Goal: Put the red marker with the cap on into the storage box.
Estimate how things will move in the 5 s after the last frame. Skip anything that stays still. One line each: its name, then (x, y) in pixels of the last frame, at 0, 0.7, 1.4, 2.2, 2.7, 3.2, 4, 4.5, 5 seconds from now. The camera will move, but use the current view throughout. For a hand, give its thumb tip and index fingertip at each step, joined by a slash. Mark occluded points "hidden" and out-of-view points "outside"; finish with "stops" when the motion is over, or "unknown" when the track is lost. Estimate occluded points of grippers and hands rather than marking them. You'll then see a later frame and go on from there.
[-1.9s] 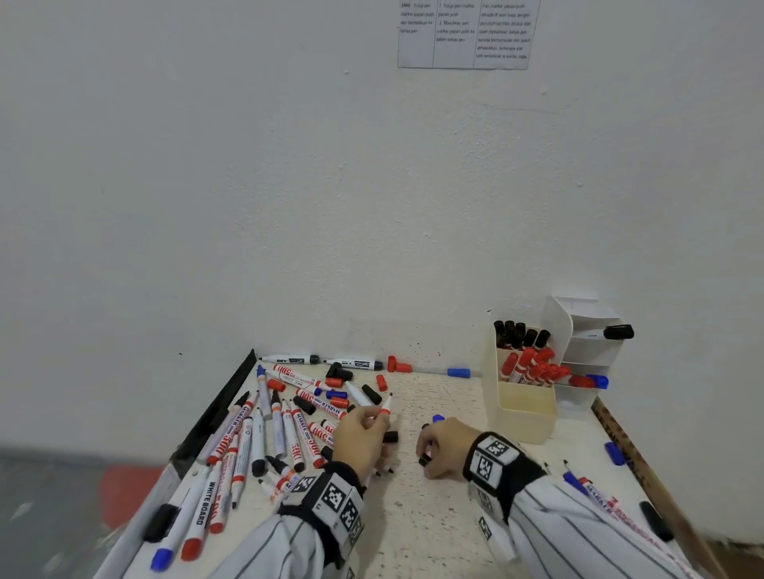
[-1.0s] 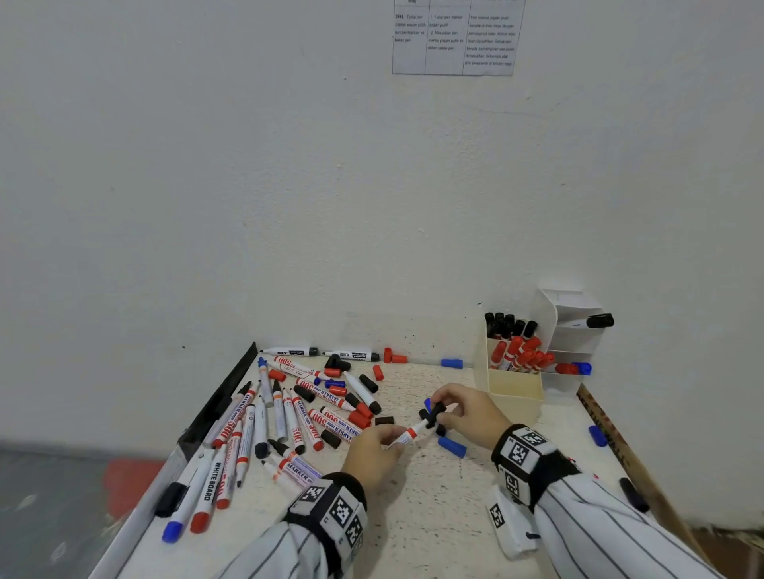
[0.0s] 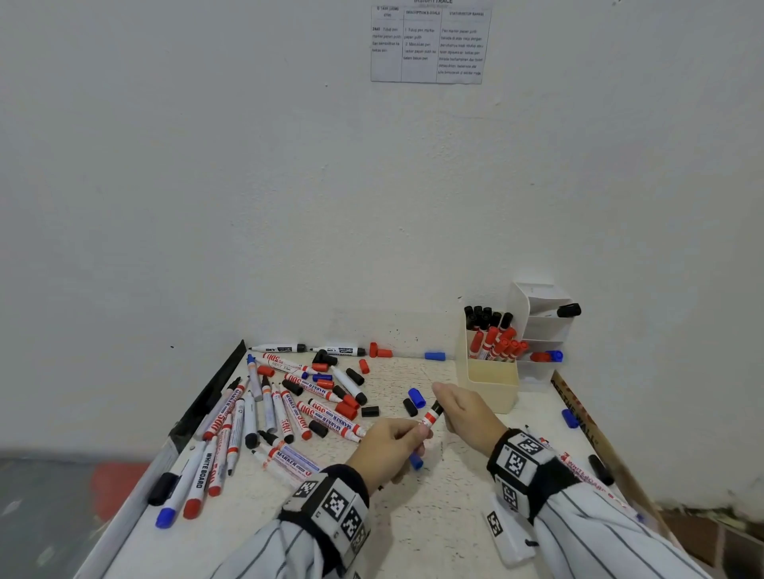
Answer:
white marker with black tip: (425, 424) (498, 350) (495, 315) (478, 314) hidden hidden hidden hidden hidden
black marker cap: (437, 408) (526, 320) (525, 288) (489, 295) (484, 317) hidden hidden hidden hidden
blue marker cap: (415, 461) (449, 413) (456, 389) (407, 355) (407, 370) (438, 419) (426, 447) (427, 454) (435, 458)
white marker with blue end: hidden hidden hidden hidden hidden (571, 468) (527, 433) (563, 456) (556, 455)
left hand: (426, 424)/(436, 437) (439, 449)/(448, 418) (443, 411)/(447, 394) (408, 380)/(408, 365) (411, 391)/(410, 383) (428, 427)/(429, 417) (415, 451)/(416, 436) (417, 457)/(417, 441) (422, 461)/(422, 445)
right hand: (431, 383)/(443, 410) (526, 308)/(521, 315) (524, 284)/(517, 282) (488, 294)/(485, 289) (491, 310)/(484, 309) (557, 384)/(557, 390) (521, 472)/(509, 440) (583, 491)/(567, 458) (576, 482)/(564, 452)

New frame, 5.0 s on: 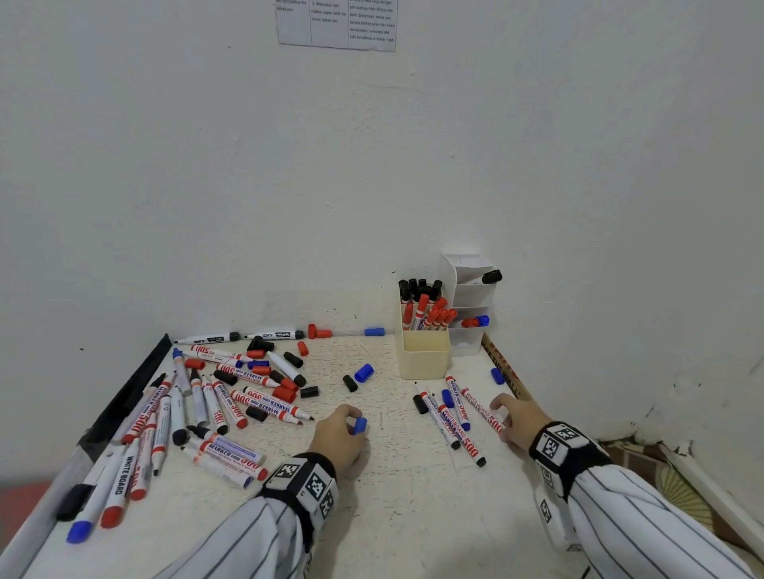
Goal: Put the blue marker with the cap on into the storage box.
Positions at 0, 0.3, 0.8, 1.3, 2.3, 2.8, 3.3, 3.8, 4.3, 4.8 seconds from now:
blue marker cap: (359, 425) (359, 426) (328, 425) (286, 429) (195, 424) (159, 405) (164, 407) (228, 391) (306, 406) (318, 428)
white marker with blue tip: (181, 372) (181, 372) (181, 372) (181, 372) (181, 372) (181, 372) (184, 360) (262, 371) (337, 402) (331, 427)
white marker with blue end: (482, 409) (471, 397) (485, 392) stops
left hand: (361, 433)/(361, 417) (359, 434)/(361, 417) (333, 428)/(332, 414) (291, 431)/(290, 419) (203, 421)/(197, 409) (162, 405)/(161, 396) (165, 407)/(163, 395) (229, 393)/(235, 378) (301, 389)/(312, 403) (304, 394)/(310, 421)
right hand: (501, 431)/(491, 406) (488, 411)/(480, 409) (446, 428)/(444, 417) (435, 413)/(430, 398) (280, 392)/(270, 391) (176, 380)/(162, 376) (180, 364)/(182, 360) (277, 340)/(280, 347) (334, 406)/(335, 399) (322, 425)/(324, 438)

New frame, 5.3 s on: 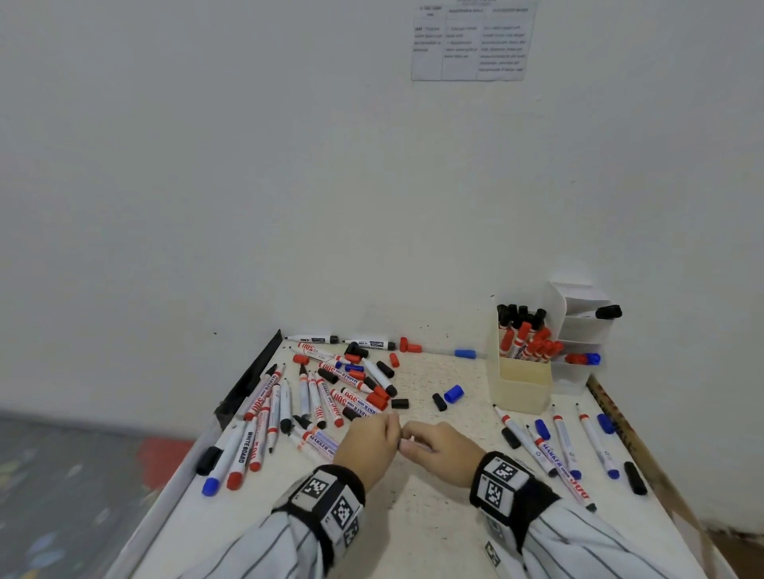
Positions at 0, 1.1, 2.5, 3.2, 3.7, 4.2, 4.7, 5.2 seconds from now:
blue marker cap: hidden (391, 434) (545, 328) (535, 367) (531, 368) (525, 365) (504, 363) (499, 370)
white marker with blue tip: hidden (421, 438) (529, 350) hidden hidden hidden hidden hidden
white marker with black tip: (303, 393) (303, 393) (306, 394) (308, 397) (320, 396) (325, 383) (309, 385) (289, 392)
left hand: (395, 412)/(397, 441) (405, 424)/(412, 426) (325, 418)/(318, 403) (323, 411)/(312, 420) (323, 409)/(313, 418) (311, 407)/(306, 398) (310, 411)/(317, 420) (285, 412)/(286, 422)
right hand: (397, 444)/(400, 453) (394, 445)/(423, 454) (534, 331)/(538, 316) (532, 375)/(524, 368) (525, 376)/(519, 368) (517, 367)/(515, 362) (510, 366)/(507, 356) (391, 378)/(388, 366)

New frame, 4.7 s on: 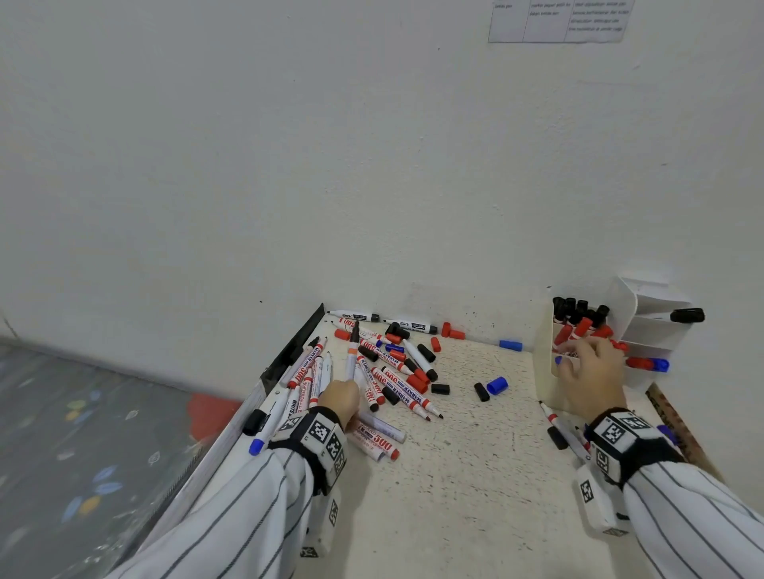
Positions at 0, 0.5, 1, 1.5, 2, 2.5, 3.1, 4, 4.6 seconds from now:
white marker with black tip: (351, 361) (329, 363) (320, 359) (325, 363) (359, 383) (400, 415) (415, 426) (439, 443) (442, 447)
black marker cap: (426, 353) (426, 353) (431, 351) (446, 364) (460, 349) (458, 384) (464, 408) (460, 428) (457, 434)
left hand: (352, 387)/(359, 397) (327, 385)/(327, 394) (316, 378)/(323, 385) (315, 376)/(324, 386) (350, 395)/(352, 393) (391, 436)/(399, 419) (403, 427)/(413, 421) (427, 442)/(428, 465) (428, 443)/(432, 464)
right hand: (567, 363)/(563, 353) (434, 363)/(431, 350) (430, 360)/(429, 355) (445, 373)/(443, 364) (451, 347)/(454, 343) (451, 388)/(442, 383) (459, 415)/(447, 409) (462, 400)/(472, 434) (457, 415)/(465, 438)

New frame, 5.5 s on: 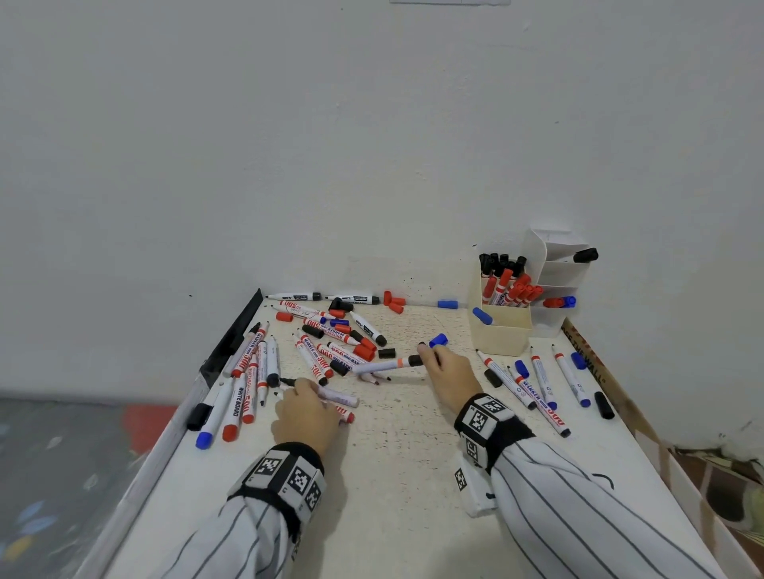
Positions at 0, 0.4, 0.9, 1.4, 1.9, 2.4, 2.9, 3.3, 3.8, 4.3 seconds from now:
white marker with black tip: (382, 365) (382, 366) (381, 368) (411, 355) (473, 296) (509, 308) (571, 271) (572, 267) hidden hidden
black marker cap: (415, 359) (415, 361) (413, 362) (444, 330) (506, 270) (518, 287) (610, 247) (608, 255) (550, 279) (551, 279)
white marker with red print: (298, 399) (298, 398) (325, 400) (337, 381) (338, 364) (351, 346) (378, 334) (389, 330) (378, 328) (367, 312)
left hand: (324, 397)/(314, 386) (328, 401)/(321, 400) (332, 398)/(326, 392) (345, 395)/(328, 373) (346, 383)/(339, 369) (358, 364)/(355, 356) (382, 351)/(375, 342) (392, 349)/(384, 340) (380, 350)/(376, 340) (375, 332)/(372, 323)
right hand: (418, 345)/(426, 371) (416, 347)/(422, 370) (415, 348)/(422, 370) (438, 322)/(443, 334) (504, 266)/(502, 264) (515, 290)/(511, 281) (612, 245)/(614, 235) (611, 255)/(609, 246) (552, 282)/(549, 276) (450, 240)/(441, 236)

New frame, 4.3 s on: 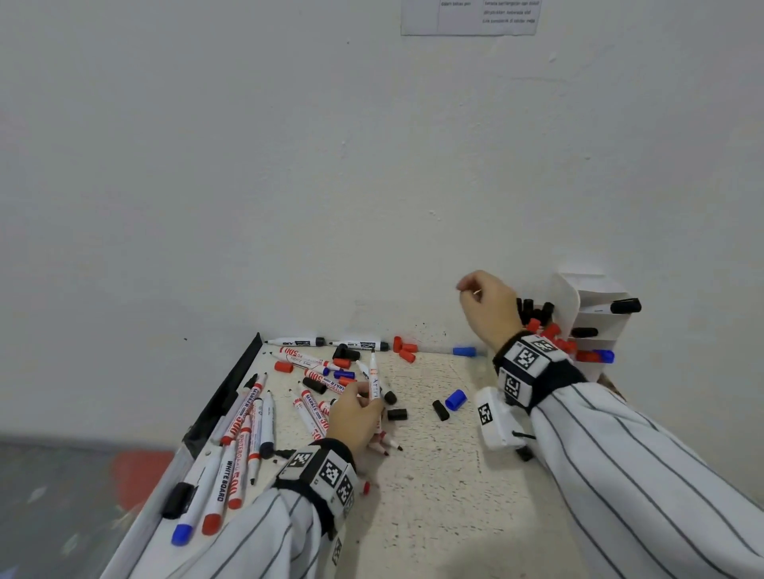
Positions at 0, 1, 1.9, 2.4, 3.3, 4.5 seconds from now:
white marker with red print: (374, 381) (379, 374) (409, 407) (446, 420) (537, 348) hidden
blue marker cap: (464, 351) (418, 335) (430, 394) (461, 407) (544, 324) (528, 370)
white marker with black label: (374, 381) (374, 381) (374, 381) (374, 381) (374, 381) (390, 374)
left hand: (383, 396)/(380, 385) (378, 389)/(377, 376) (407, 405)/(412, 393) (442, 411)/(453, 432) (412, 402)/(390, 385) (398, 387)/(384, 377)
right hand: (469, 291)/(458, 286) (421, 338)/(420, 331) (432, 376)/(440, 391) (457, 377)/(469, 405) (533, 324)/(530, 329) (518, 375)/(515, 367)

